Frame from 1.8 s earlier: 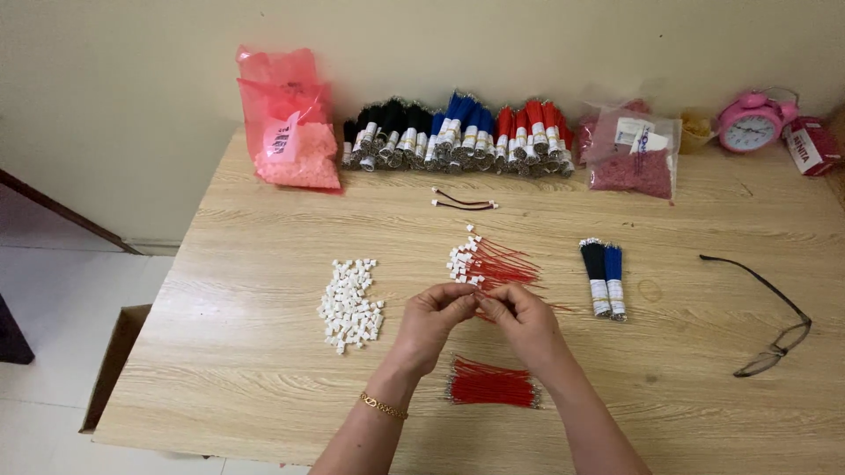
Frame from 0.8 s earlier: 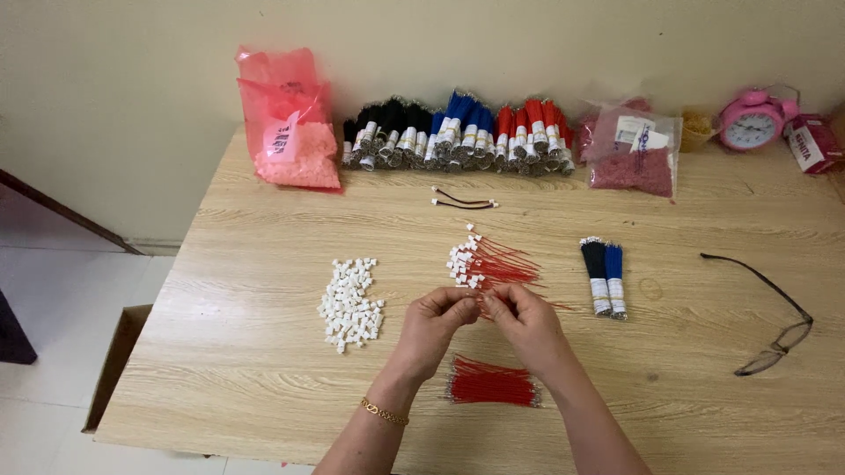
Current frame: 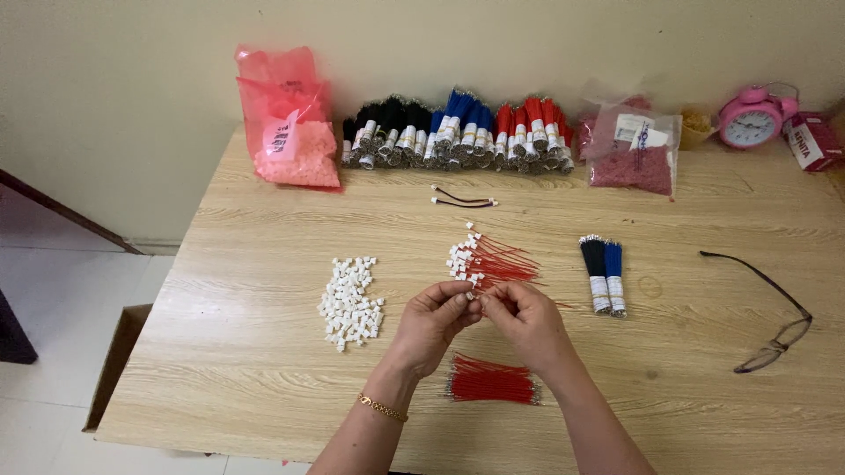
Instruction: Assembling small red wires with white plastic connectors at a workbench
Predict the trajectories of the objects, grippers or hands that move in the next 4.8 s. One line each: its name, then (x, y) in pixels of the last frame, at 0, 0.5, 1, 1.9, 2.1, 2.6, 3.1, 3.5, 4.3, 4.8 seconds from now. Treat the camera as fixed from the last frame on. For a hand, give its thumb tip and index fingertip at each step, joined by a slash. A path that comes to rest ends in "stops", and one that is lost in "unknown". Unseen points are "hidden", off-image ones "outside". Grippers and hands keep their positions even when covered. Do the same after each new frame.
white plastic connector: (470, 296) (473, 297) (472, 296) (439, 290) stops
white plastic connector: hidden hidden hidden hidden (446, 294) (468, 294) (466, 295) (469, 297) hidden hidden
left hand: (464, 298)/(470, 286) (468, 299)/(472, 287) (468, 297)/(472, 290) (405, 300)/(405, 291) (445, 300)/(444, 288) (464, 300)/(466, 283) (464, 300)/(465, 283) (468, 300)/(467, 288) (387, 337)/(380, 307) (426, 304)/(425, 293)
right hand: (484, 300)/(483, 302) (485, 303)/(488, 302) (478, 304)/(483, 307) (490, 296)/(492, 292) (487, 294)/(479, 291) (480, 302)/(478, 297) (479, 303)/(480, 303) (478, 306)/(484, 306) (491, 290)/(482, 281) (484, 296)/(489, 284)

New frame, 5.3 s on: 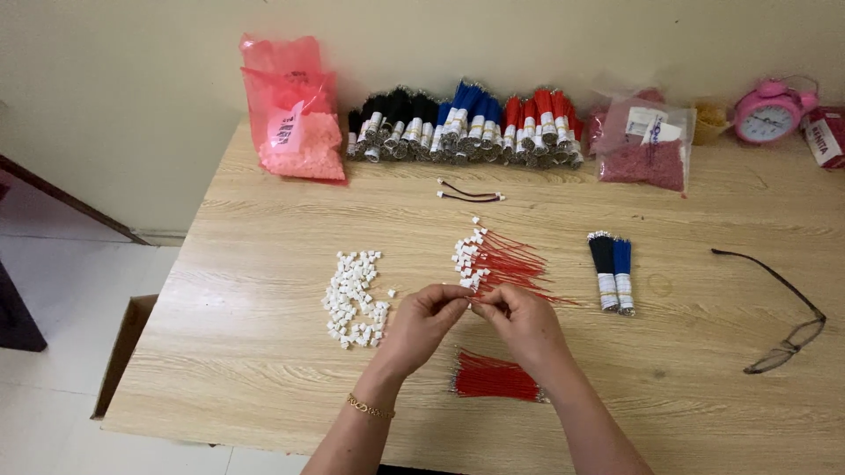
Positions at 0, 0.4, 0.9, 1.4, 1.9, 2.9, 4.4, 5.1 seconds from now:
red wire: (491, 302) (491, 297) (494, 291) (496, 290) (492, 291) (488, 292) (526, 300) hidden
white plastic connector: (450, 293) (469, 291) (465, 283) (463, 285) (469, 287) (471, 290) (492, 297) hidden
left hand: (465, 304)/(470, 293) (466, 295)/(470, 283) (459, 286)/(465, 275) (455, 283)/(464, 277) (463, 292)/(464, 283) (463, 295)/(467, 284) (446, 354)/(447, 334) (397, 300)/(400, 287)
right hand: (479, 311)/(482, 305) (476, 294)/(473, 293) (486, 296)/(483, 290) (487, 298)/(487, 294) (484, 298)/(484, 294) (483, 298)/(487, 300) (482, 334)/(481, 330) (504, 304)/(501, 302)

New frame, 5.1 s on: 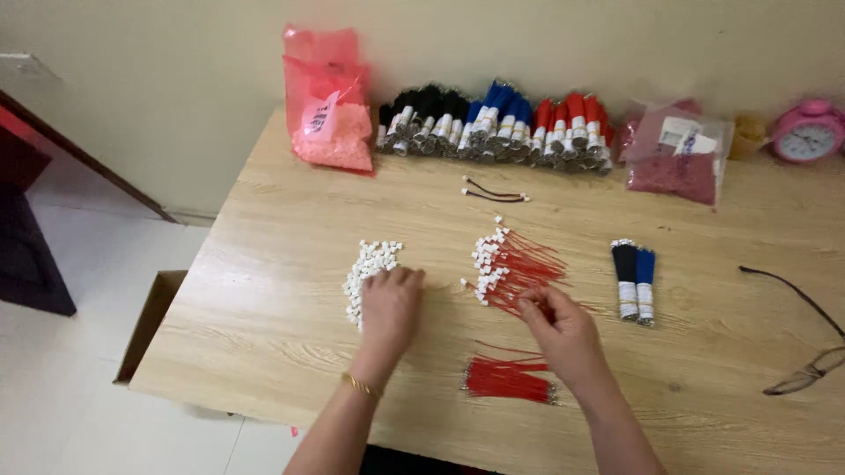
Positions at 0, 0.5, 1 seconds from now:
small bunch of red wires: (544, 307) (536, 305) (525, 305)
left hand: (416, 293)/(420, 281) (424, 287)/(433, 281) (498, 305)/(498, 304)

